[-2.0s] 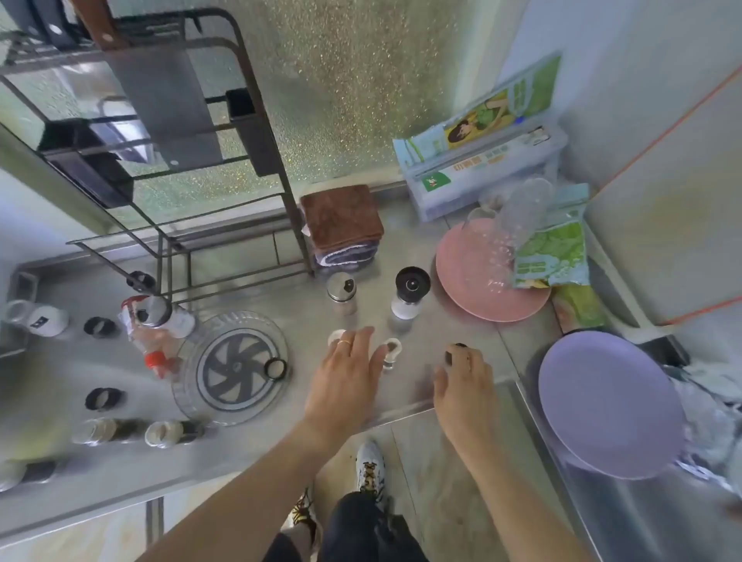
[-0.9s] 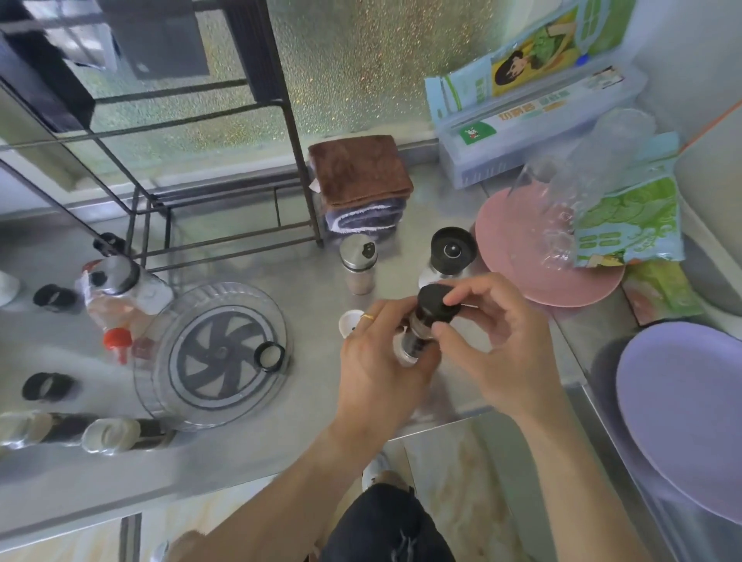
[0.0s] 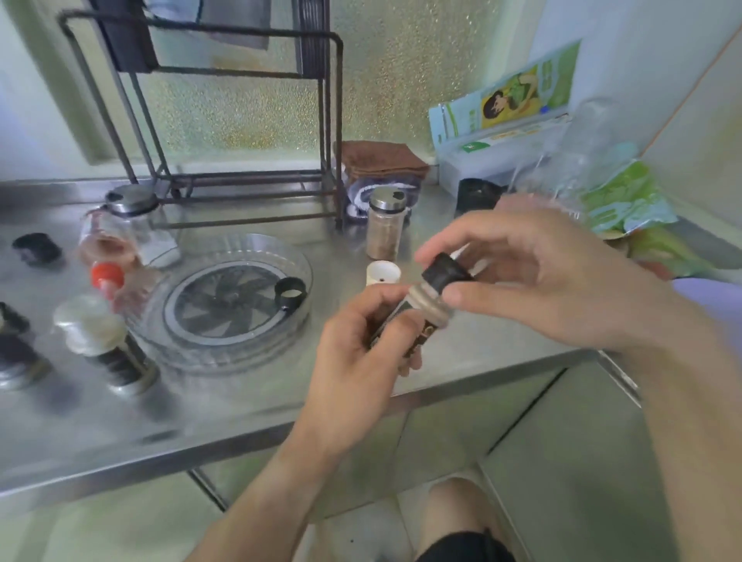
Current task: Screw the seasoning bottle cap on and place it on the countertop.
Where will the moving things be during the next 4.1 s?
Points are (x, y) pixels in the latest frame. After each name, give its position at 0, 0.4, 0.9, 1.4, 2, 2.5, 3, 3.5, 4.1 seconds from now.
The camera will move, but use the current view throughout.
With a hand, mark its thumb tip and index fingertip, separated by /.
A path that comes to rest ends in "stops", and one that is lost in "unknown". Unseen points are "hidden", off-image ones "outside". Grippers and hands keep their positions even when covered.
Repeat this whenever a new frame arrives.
black-labeled pepper bottle: (414, 320) (427, 365) (402, 366) (394, 372) (408, 388) (415, 406) (444, 339) (505, 295) (461, 361)
black bottle cap: (446, 276) (472, 301) (458, 303) (439, 293) (447, 297) (448, 304) (438, 274) (505, 254) (500, 254)
left hand: (421, 312)/(435, 311) (419, 312)/(428, 332) (396, 302)/(426, 321) (392, 304)/(421, 319) (398, 309)/(424, 324) (397, 313)/(413, 330) (427, 315)/(405, 299) (414, 327)/(414, 314) (162, 346)/(137, 347)
right hand: (440, 293)/(422, 262) (437, 290)/(431, 275) (423, 289)/(415, 273) (426, 294)/(414, 272) (430, 308)/(412, 269) (429, 312)/(417, 273) (417, 371)/(435, 297) (471, 305)/(503, 270) (308, 325)/(313, 302)

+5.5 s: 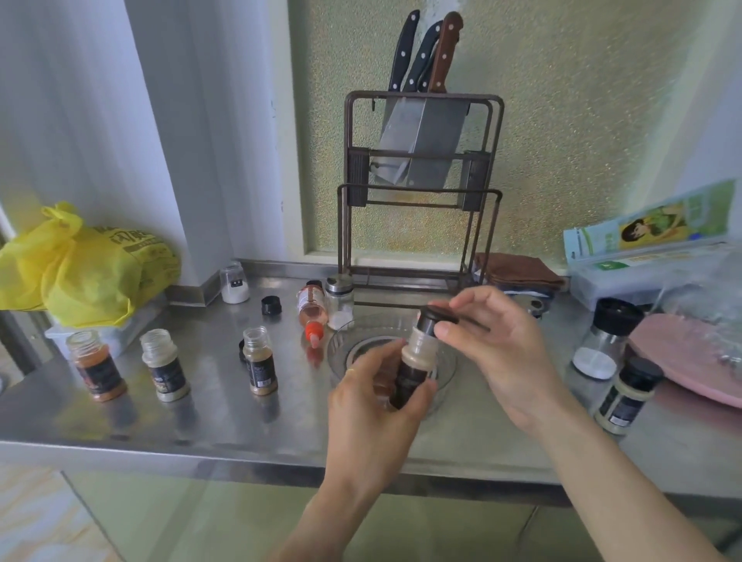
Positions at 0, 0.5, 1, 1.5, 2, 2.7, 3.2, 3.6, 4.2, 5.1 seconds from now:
bottle of pale seasoning: (414, 369) (435, 385) (436, 397) (441, 403) (436, 404) (491, 397) (492, 393) (486, 395) (476, 399) (476, 399)
black bottle cap: (436, 321) (466, 346) (471, 367) (476, 374) (468, 374) (500, 360) (509, 358) stops
bottle of brown seasoning: (260, 362) (260, 362) (260, 362) (260, 362) (260, 362) (260, 362) (260, 362) (260, 362) (227, 360) (311, 358)
black bottle cap: (243, 350) (243, 350) (243, 350) (243, 350) (243, 350) (243, 350) (243, 350) (243, 350) (271, 342) (324, 325)
left hand: (432, 384)/(411, 349) (427, 360)/(441, 374) (437, 377)/(447, 380) (437, 384)/(452, 388) (432, 386)/(447, 390) (483, 399)/(468, 374) (397, 388)/(393, 373) (269, 365)/(228, 349) (237, 361)/(218, 341) (322, 360)/(311, 334)
right hand: (435, 332)/(451, 313) (470, 357)/(459, 328) (469, 385)/(453, 346) (470, 395)/(454, 355) (475, 391)/(463, 361) (490, 369)/(491, 340) (491, 372)/(503, 337) (303, 324)/(289, 311) (263, 356)/(253, 348) (321, 339)/(319, 325)

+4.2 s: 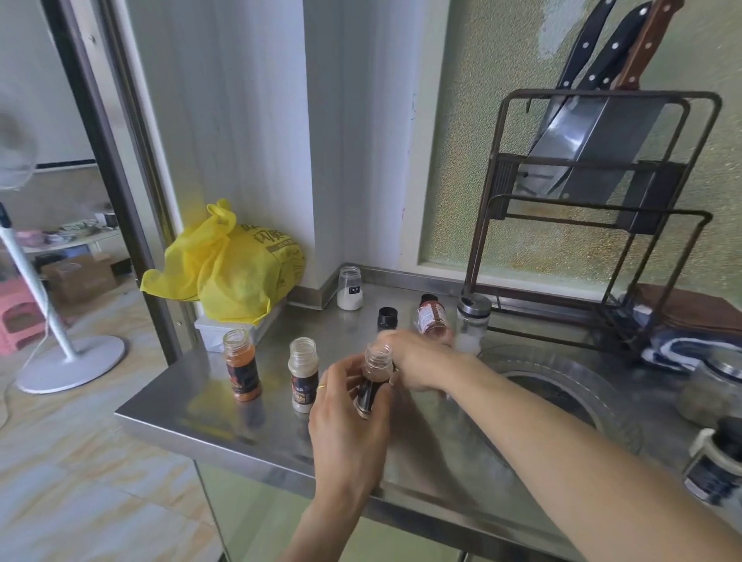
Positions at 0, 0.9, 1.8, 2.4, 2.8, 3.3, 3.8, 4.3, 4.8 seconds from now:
bottle of brown seasoning: (372, 380) (470, 395) (470, 399) (475, 402) (461, 402) (453, 398) (454, 406) (449, 398) (454, 414)
black bottle cap: (421, 368) (505, 364) (498, 375) (509, 386) (492, 374) (488, 380) (491, 389) (468, 374) (463, 376)
left hand: (388, 386)/(370, 360) (492, 402)/(475, 368) (484, 408)/(473, 373) (486, 406)/(485, 377) (489, 406)/(478, 396) (478, 409)/(472, 390) (486, 420)/(475, 395) (472, 405)/(460, 386) (375, 374)/(361, 359)
right hand: (393, 376)/(382, 365) (494, 378)/(488, 360) (510, 397)/(485, 369) (487, 380)/(496, 379) (499, 396)/(480, 370) (494, 405)/(466, 366) (483, 400)/(477, 378) (462, 390)/(445, 367) (414, 314)/(409, 303)

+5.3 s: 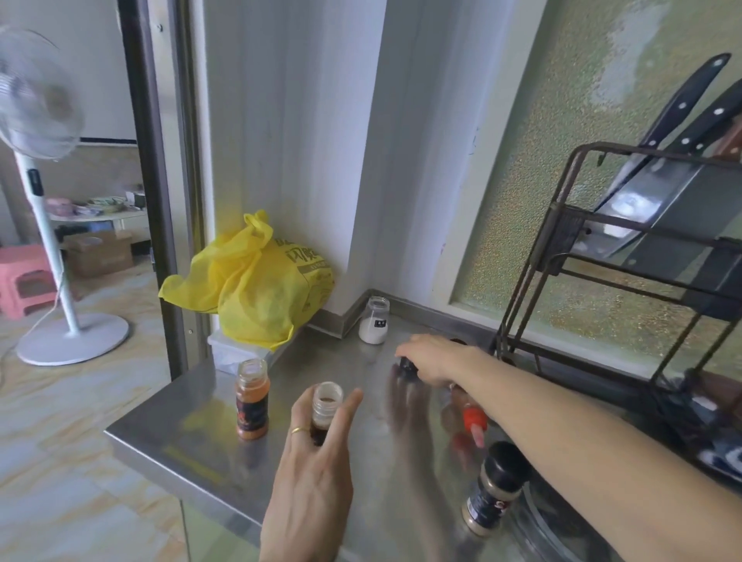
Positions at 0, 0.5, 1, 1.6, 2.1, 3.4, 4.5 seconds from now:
bottle of off-white seasoning: (325, 413) (350, 429) (477, 459) (586, 534) outside (416, 468) (417, 474)
black bottle cap: (407, 366) (403, 365) (538, 428) (679, 510) (706, 547) (429, 434) (432, 434)
black bottle cap: (469, 352) (469, 352) (469, 352) (469, 352) (469, 352) (469, 352) (405, 310)
left hand: (335, 448)/(362, 393) (374, 454)/(340, 405) (521, 506)/(489, 452) outside/(626, 530) outside/(662, 561) (441, 488)/(429, 458) (348, 393)/(338, 368)
right hand: (425, 372)/(403, 362) (384, 373)/(381, 364) (573, 466)/(530, 409) (713, 558)/(661, 479) outside/(688, 519) (535, 369)/(511, 351) (405, 315)/(403, 305)

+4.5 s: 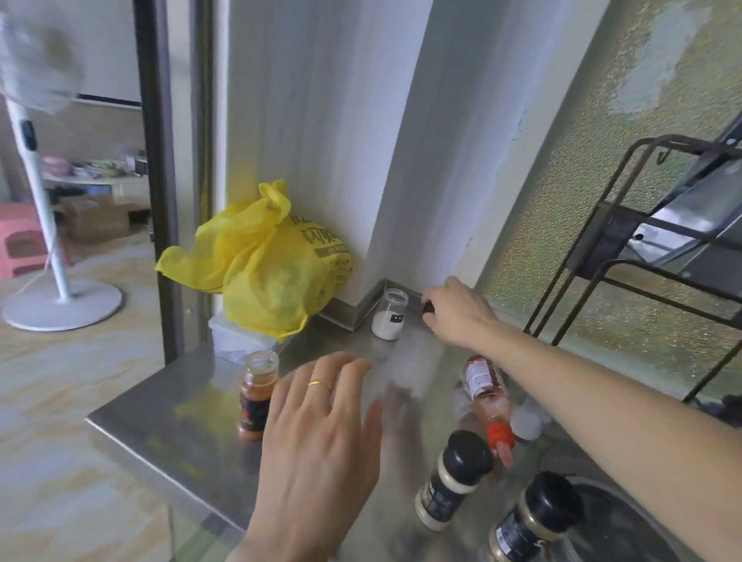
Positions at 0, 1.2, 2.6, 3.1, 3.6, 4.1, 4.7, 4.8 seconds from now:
bottle of orange seasoning: (257, 397) outside outside outside outside (422, 465) (431, 536) (431, 536)
black bottle cap: (429, 307) outside outside outside outside (426, 409) (387, 431) (387, 431)
left hand: (371, 401)/(361, 371) outside outside outside outside (456, 478)/(417, 440) (542, 544)/(494, 461) outside
right hand: (428, 313)/(424, 301) outside outside outside outside outside outside outside

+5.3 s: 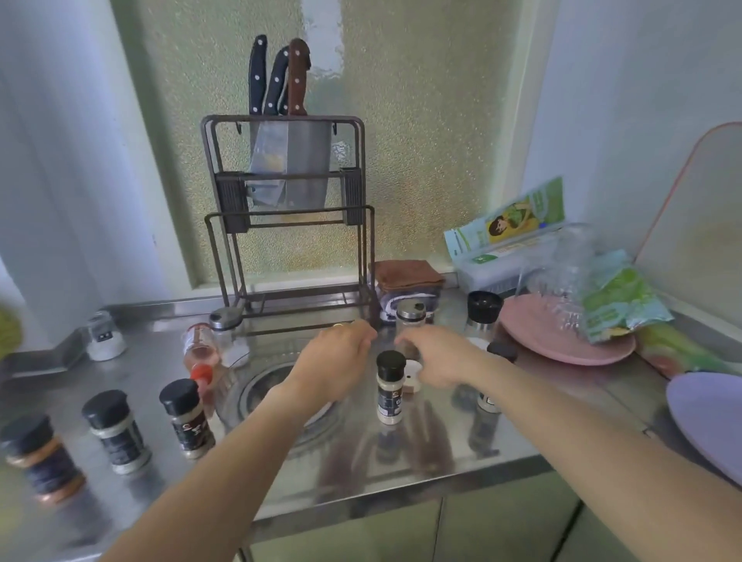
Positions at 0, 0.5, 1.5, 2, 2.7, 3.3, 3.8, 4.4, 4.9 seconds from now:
clear glass salt jar: (104, 336) (104, 336) (93, 317) (168, 274) (308, 417) (296, 420) (288, 411) (306, 411) (300, 414)
cream jar lid: (412, 374) (361, 274) (112, 290) (167, 224) (320, 378) (298, 385) (301, 375) stops
left hand: (362, 338)/(369, 337) (221, 290)/(214, 276) (107, 328)/(83, 314) (192, 300)/(172, 257) (284, 392)/(328, 400) (268, 395)/(321, 402) (273, 381)/(312, 401) (305, 406)/(332, 397) (304, 414)/(324, 397)
right hand: (423, 370)/(399, 346) (365, 295)/(353, 276) (120, 303)/(112, 287) (208, 250)/(169, 211) (342, 384)/(311, 364) (316, 407)/(290, 375) (325, 395)/(300, 364) (318, 389)/(299, 365) (309, 391)/(295, 361)

